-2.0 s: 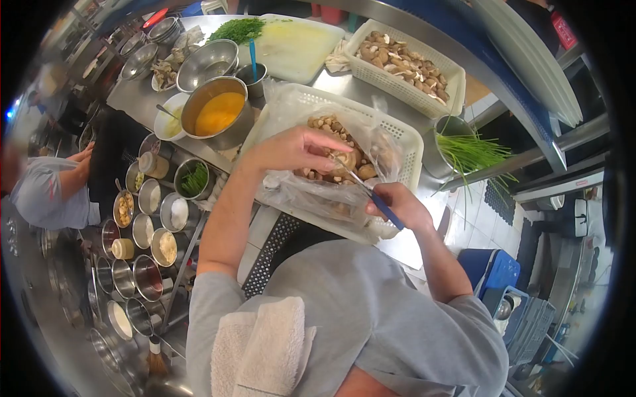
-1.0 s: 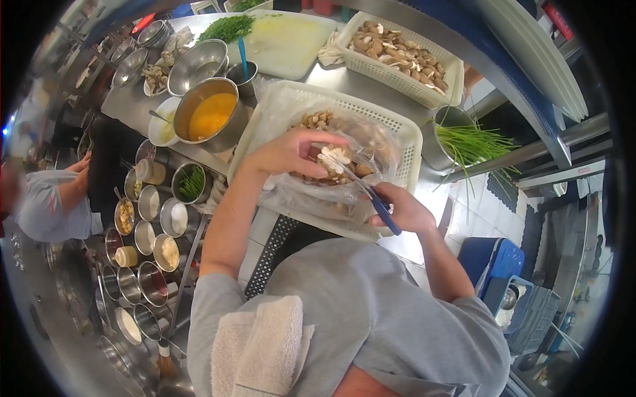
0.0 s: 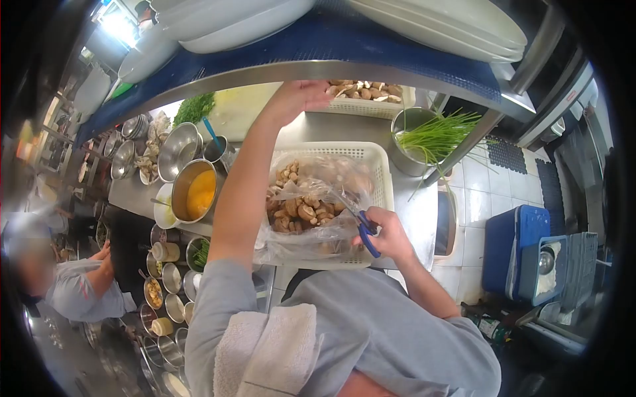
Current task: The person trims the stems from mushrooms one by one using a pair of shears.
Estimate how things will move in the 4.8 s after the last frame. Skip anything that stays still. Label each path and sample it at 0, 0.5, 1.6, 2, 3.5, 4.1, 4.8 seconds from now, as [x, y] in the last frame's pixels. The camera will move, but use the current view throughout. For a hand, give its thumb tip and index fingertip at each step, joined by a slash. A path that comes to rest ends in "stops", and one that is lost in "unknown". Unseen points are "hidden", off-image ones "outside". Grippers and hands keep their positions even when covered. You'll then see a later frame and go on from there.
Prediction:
blue-handled shears: [359, 218] [354, 220] [348, 221] [345, 222] stops
left hand: [322, 87]/[326, 82] [284, 206]/[290, 196] [280, 216]/[267, 194] [271, 212]/[268, 196] [278, 216]/[268, 202] [284, 216]/[271, 205] [283, 216]/[272, 204]

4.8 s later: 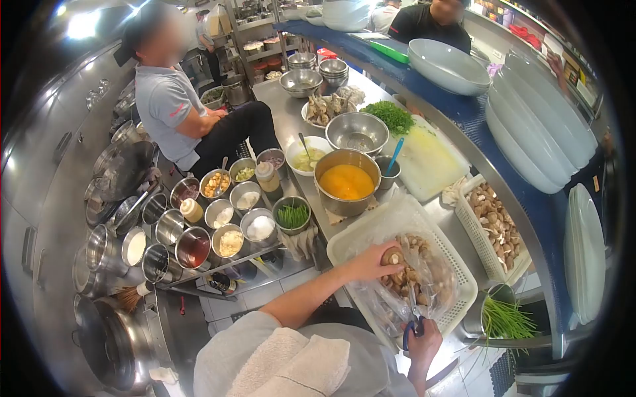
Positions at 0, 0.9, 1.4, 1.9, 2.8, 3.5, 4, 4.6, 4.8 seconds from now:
blue-handled shears: [415, 314] [415, 316] [415, 316] [415, 315] [443, 308] [436, 294] [435, 292] [434, 299] [432, 298]
brown shiitake mushroom: [393, 258] [393, 247] [391, 248] [392, 250] [415, 238] [413, 255] [414, 257] [415, 264] [418, 267]
left hand: [402, 271]/[401, 255] [395, 260]/[401, 235] [388, 259]/[398, 239] [392, 263]/[400, 239] [407, 256]/[421, 225] [407, 270]/[419, 243] [409, 270]/[419, 248] [411, 274]/[415, 259] [413, 280]/[416, 261]
right hand: [405, 327]/[421, 324] [406, 327]/[421, 325] [406, 326]/[421, 325] [408, 328]/[422, 325] [430, 319]/[447, 312] [427, 311]/[444, 304] [428, 307]/[445, 302] [424, 315]/[439, 313] [419, 313]/[437, 312]

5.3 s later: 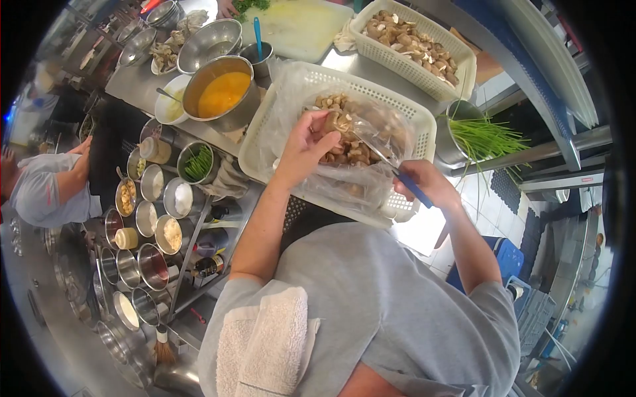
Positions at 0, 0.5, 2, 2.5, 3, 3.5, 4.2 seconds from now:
blue-handled shears: [396, 170] [403, 159] [403, 162] [389, 168] [385, 158] [384, 162] [387, 179]
brown shiitake mushroom: [339, 123] [339, 131] [336, 132] [348, 108] [357, 109] [355, 112] [362, 143]
left hand: [338, 135]/[333, 113] [321, 125]/[337, 112] [327, 125]/[340, 116] [345, 114]/[335, 100] [350, 117]/[344, 102] [346, 117]/[341, 105] [355, 156]/[377, 128]
right hand: [390, 186]/[402, 188] [403, 184]/[425, 171] [413, 173]/[399, 182] [384, 189]/[384, 178] [380, 180]/[379, 171] [375, 178]/[386, 179] [380, 201]/[385, 192]

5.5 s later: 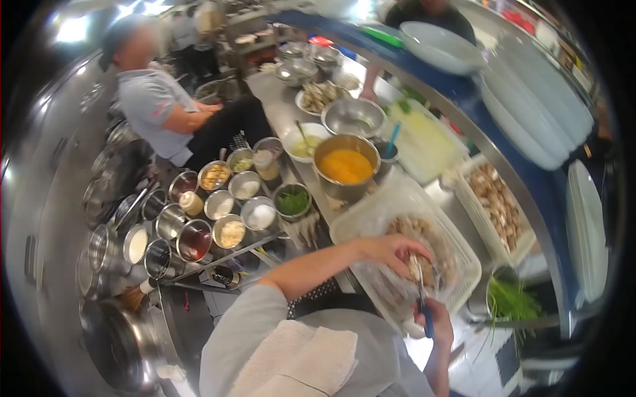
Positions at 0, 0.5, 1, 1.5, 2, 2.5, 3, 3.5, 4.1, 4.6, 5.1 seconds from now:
blue-handled shears: [421, 296] [442, 290] [430, 295] [428, 295] [430, 291] [430, 288] [431, 289] [427, 296] [430, 299] [423, 296] [427, 290]
brown shiitake mushroom: [415, 266] [410, 251] [403, 258] [413, 216] hidden hidden hidden hidden hidden hidden hidden
brown shiitake mushroom: hidden hidden hidden hidden hidden hidden hidden [399, 251] [413, 250] [410, 256] [411, 261]
left hand: [405, 279]/[431, 260] [408, 262]/[419, 246] [403, 271]/[409, 264] [416, 231]/[421, 220] [505, 223]/[508, 216] [426, 231]/[422, 232] [392, 258]/[398, 250] [392, 267]/[401, 251] [410, 265]/[417, 243] [404, 268]/[414, 245] [406, 274]/[414, 251]
right hand: [413, 320]/[414, 308] [432, 301]/[436, 299] [422, 309]/[430, 308] [416, 304]/[430, 306] [423, 304]/[434, 305] [425, 300]/[434, 300] [425, 303]/[436, 302] [419, 304]/[432, 303] [417, 308]/[432, 306] [414, 307]/[430, 306] [416, 303]/[436, 299]

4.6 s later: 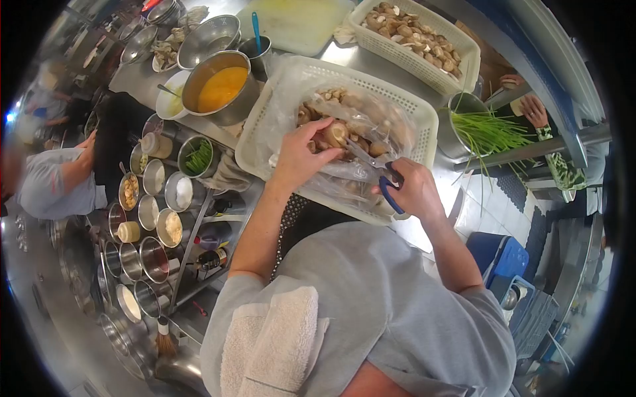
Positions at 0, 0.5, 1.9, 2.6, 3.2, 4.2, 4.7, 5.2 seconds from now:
blue-handled shears: [379, 170] [378, 161] [368, 151] [370, 156] [380, 175] [414, 158] [409, 169] [400, 162]
brown shiitake mushroom: [335, 134] [338, 139] [332, 104] [335, 111] [347, 138] [367, 78] hidden hidden
left hand: [336, 151]/[330, 120] [342, 156]/[334, 126] [328, 113]/[320, 99] [331, 115]/[326, 105] [339, 151]/[355, 130] [373, 77]/[371, 71] [408, 59]/[408, 63] [320, 129]/[333, 120]
right hand: [376, 188]/[394, 176] [374, 182]/[396, 165] [359, 173]/[365, 158] [360, 172]/[374, 171] [371, 195]/[382, 191] [405, 180]/[398, 170] [397, 182]/[400, 172] [385, 183]/[398, 177]

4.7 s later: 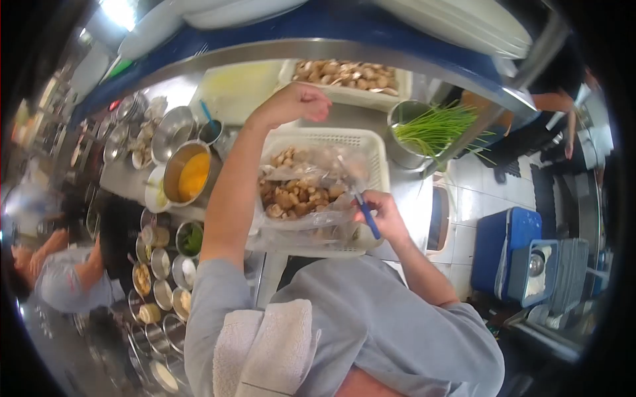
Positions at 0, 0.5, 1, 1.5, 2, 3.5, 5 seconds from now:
blue-handled shears: [361, 201] [351, 198] [352, 203] [352, 204] [330, 206] [320, 204] [313, 198]
brown shiitake mushroom: hidden hidden hidden [279, 174] [273, 183] [272, 184] [267, 184]
left hand: [325, 105]/[329, 107] [281, 191]/[289, 179] [292, 191]/[292, 183] [285, 186]/[279, 165] [262, 190]/[269, 173] [278, 198]/[262, 183] [271, 200]/[257, 183]
right hand: [350, 218]/[357, 206] [343, 223]/[356, 212] [340, 221]/[360, 213] [341, 222]/[361, 214] [329, 227]/[345, 214] [317, 227]/[340, 213] [310, 220]/[335, 205]

